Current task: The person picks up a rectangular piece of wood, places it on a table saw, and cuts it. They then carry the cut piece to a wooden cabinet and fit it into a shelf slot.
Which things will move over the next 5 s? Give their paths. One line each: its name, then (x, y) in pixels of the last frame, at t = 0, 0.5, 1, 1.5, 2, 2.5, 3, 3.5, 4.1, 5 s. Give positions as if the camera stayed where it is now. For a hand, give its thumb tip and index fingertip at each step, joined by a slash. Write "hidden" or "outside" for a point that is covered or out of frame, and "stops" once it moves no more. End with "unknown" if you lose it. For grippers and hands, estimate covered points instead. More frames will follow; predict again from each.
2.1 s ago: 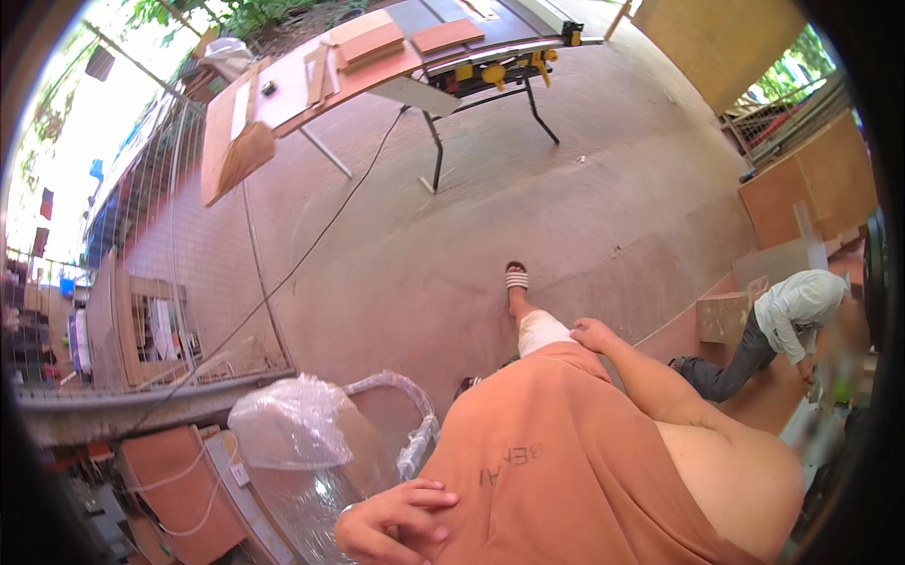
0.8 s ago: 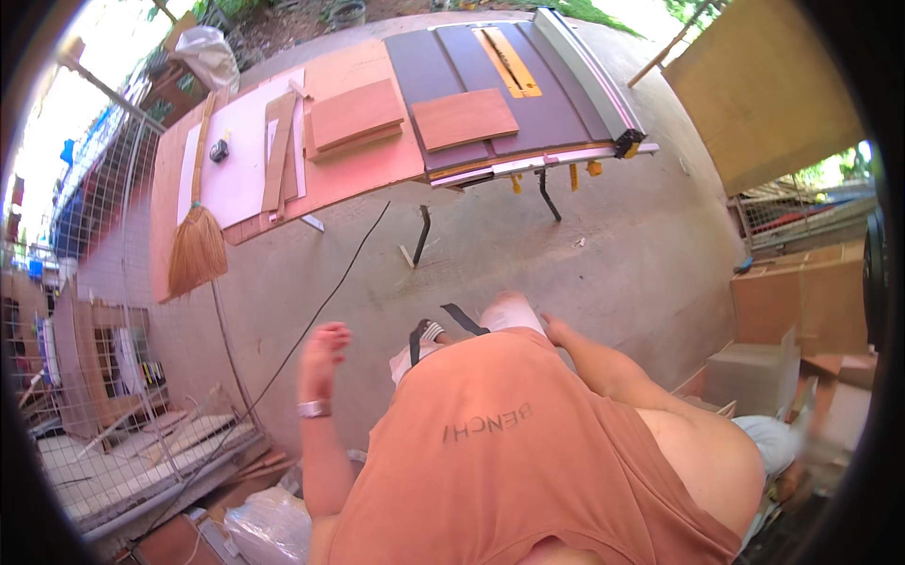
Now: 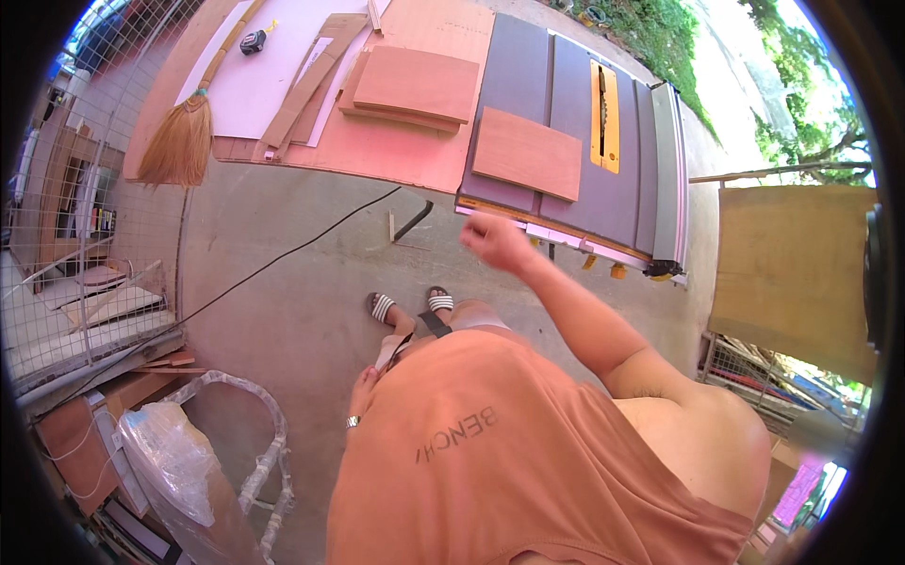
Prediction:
rectangular plywood piece with stepped edge: (527, 153) (529, 178) (543, 181) (531, 184) (523, 200) (524, 200) (558, 188) (539, 160) (536, 167) (427, 192)
left hand: (376, 363)/(373, 359) (353, 323)/(346, 319) (402, 269)/(401, 269) (436, 199)/(464, 182) (454, 214)/(461, 191) (463, 208)/(466, 178) (482, 218)/(486, 183) (442, 182)/(446, 160) (402, 186)/(418, 166) (297, 181)/(363, 172)
right hand: (466, 244)/(462, 228) (485, 207)/(484, 141) (506, 196)/(497, 165) (604, 195)/(593, 168) (590, 224)/(577, 197) (588, 221)/(572, 193) (628, 224)/(579, 208) (576, 226)/(641, 201) (609, 235)/(607, 207) (488, 241)/(488, 205)

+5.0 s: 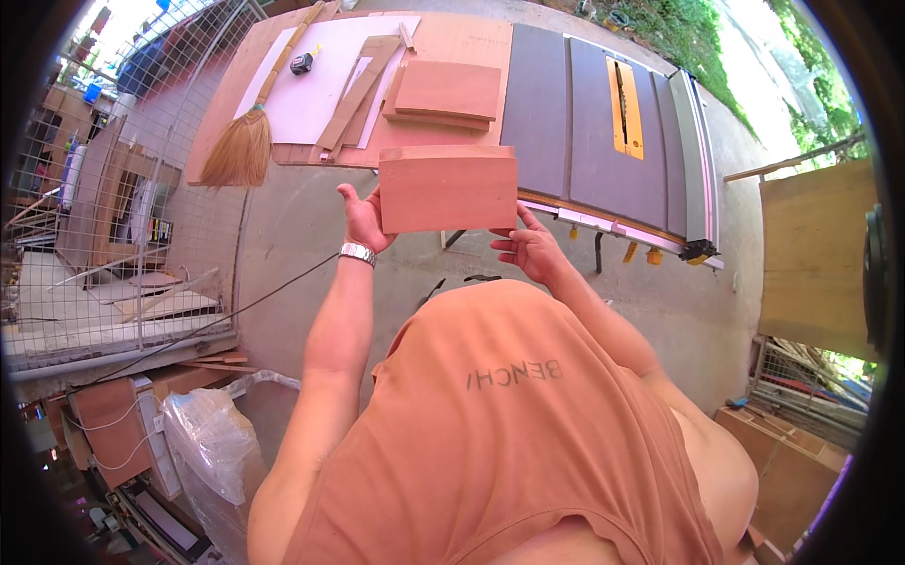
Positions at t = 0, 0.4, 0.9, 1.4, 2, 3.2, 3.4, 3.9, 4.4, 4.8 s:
rectangular plywood piece with stepped edge: (448, 189) (449, 191) (445, 187) (445, 183) (468, 178) (479, 180) (476, 181) (451, 233) (444, 261) (444, 261)
left hand: (335, 186)/(394, 177) (329, 191)/(394, 182) (330, 191)/(389, 184) (329, 192)/(385, 186) (412, 200)/(414, 181) (408, 176)/(434, 174) (409, 177)/(436, 175) (436, 181)/(453, 198) (462, 224)/(466, 243) (456, 223)/(463, 242)
right hand: (510, 235)/(510, 202) (510, 238)/(508, 202) (514, 241)/(509, 199) (515, 237)/(509, 191) (543, 204)/(536, 174) (587, 201)/(527, 160) (584, 204)/(521, 162) (548, 264)/(483, 234) (532, 289)/(474, 272) (529, 287)/(473, 273)

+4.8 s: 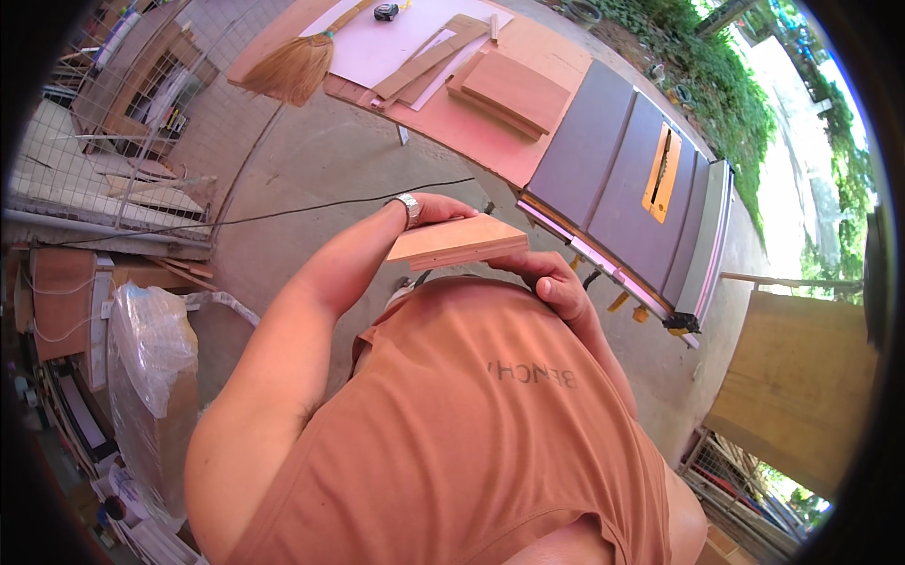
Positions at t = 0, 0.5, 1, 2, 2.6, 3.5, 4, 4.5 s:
rectangular plywood piece with stepped edge: (458, 242) (483, 192) (495, 199) (474, 210) (467, 214) (457, 213) (435, 235) (357, 336)
left hand: (477, 213)/(476, 233) (413, 156)/(436, 161) (385, 145)/(438, 160) (390, 136)/(438, 168) (380, 146)/(428, 176) (366, 152)/(412, 178) (398, 204)/(401, 204) (339, 333)/(326, 329)
right hand: (547, 288)/(490, 260) (554, 227)/(548, 197) (594, 233)/(559, 207) (562, 239)/(521, 228) (559, 241)/(516, 230) (554, 238)/(507, 226) (498, 247)/(485, 242) (528, 260)/(549, 231)

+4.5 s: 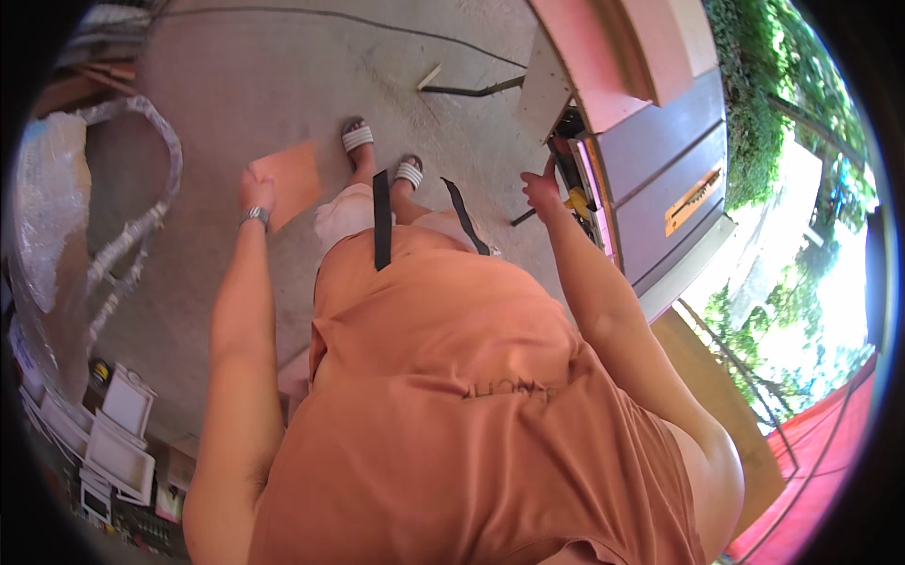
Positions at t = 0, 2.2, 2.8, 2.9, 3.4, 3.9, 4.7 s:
rectangular plywood piece with stepped edge: (287, 184) (615, 244) (643, 242) (645, 238) (609, 249) (606, 248) (621, 250)
left hand: (267, 176)/(252, 166) (656, 227)/(652, 217) (674, 225)/(665, 226) (683, 222)/(673, 225) (669, 231)/(669, 218) (581, 212)/(608, 217) (582, 207)/(609, 218)
right hand: (520, 176)/(555, 159) (618, 300)/(623, 289) (611, 292)/(622, 281) (612, 309)/(622, 289) (617, 279)/(619, 284) (598, 265)/(611, 279) (613, 257)/(627, 258)

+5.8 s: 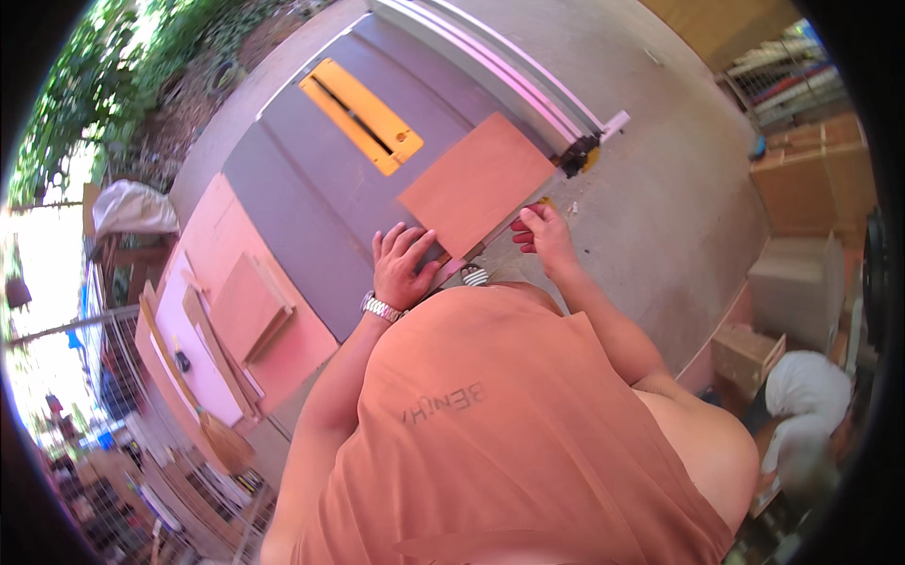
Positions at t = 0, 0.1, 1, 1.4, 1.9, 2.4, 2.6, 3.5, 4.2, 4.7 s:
rectangular plywood piece with stepped edge: (477, 185) (477, 185) (477, 185) (472, 190) (460, 192) (417, 153) (400, 166) (353, 194) (368, 178) (371, 165)
left hand: (434, 264)/(431, 233) (436, 263)/(433, 232) (434, 266)/(430, 231) (430, 262)/(424, 237) (408, 216)/(388, 210) (293, 243)/(305, 229) (274, 271)/(288, 251) (352, 249)/(374, 261) (359, 236)/(385, 245) (359, 226)/(381, 235)
right hand: (523, 209)/(522, 212) (527, 201)/(525, 204) (531, 209)/(533, 203) (532, 187)/(541, 179) (524, 192)/(537, 174) (572, 191)/(547, 64) (575, 260)/(556, 53) (334, 273)/(353, 77) (362, 241)/(374, 63) (369, 207)/(386, 36)

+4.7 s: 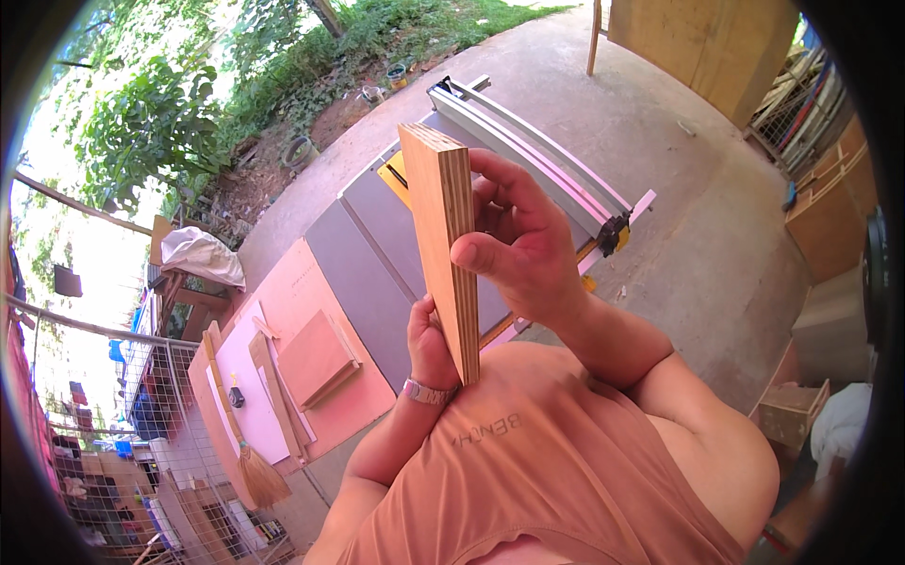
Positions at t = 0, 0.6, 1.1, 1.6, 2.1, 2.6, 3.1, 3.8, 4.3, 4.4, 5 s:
rectangular plywood piece with stepped edge: (443, 243) (457, 250) (408, 249) (409, 257) (415, 253) (420, 255) (496, 253) (543, 233) (523, 269) (532, 265) (533, 254)
left hand: (430, 292)/(447, 299) (359, 258)/(368, 257) (353, 237)/(408, 218) (391, 245)/(411, 228) (357, 241)/(425, 226) (364, 237)/(427, 226) (378, 220)/(384, 222) (456, 278)/(461, 287) (462, 288)/(461, 292) (475, 302)/(466, 301) (505, 306)/(483, 287)
right hand: (449, 256)/(457, 154) (453, 303)/(438, 252) (418, 298)/(409, 222) (416, 305)/(410, 231) (420, 308)/(414, 229) (423, 304)/(420, 231) (530, 248)/(525, 230) (568, 256)/(572, 233) (544, 292)/(527, 280) (544, 291)/(527, 278) (534, 269)/(528, 252)

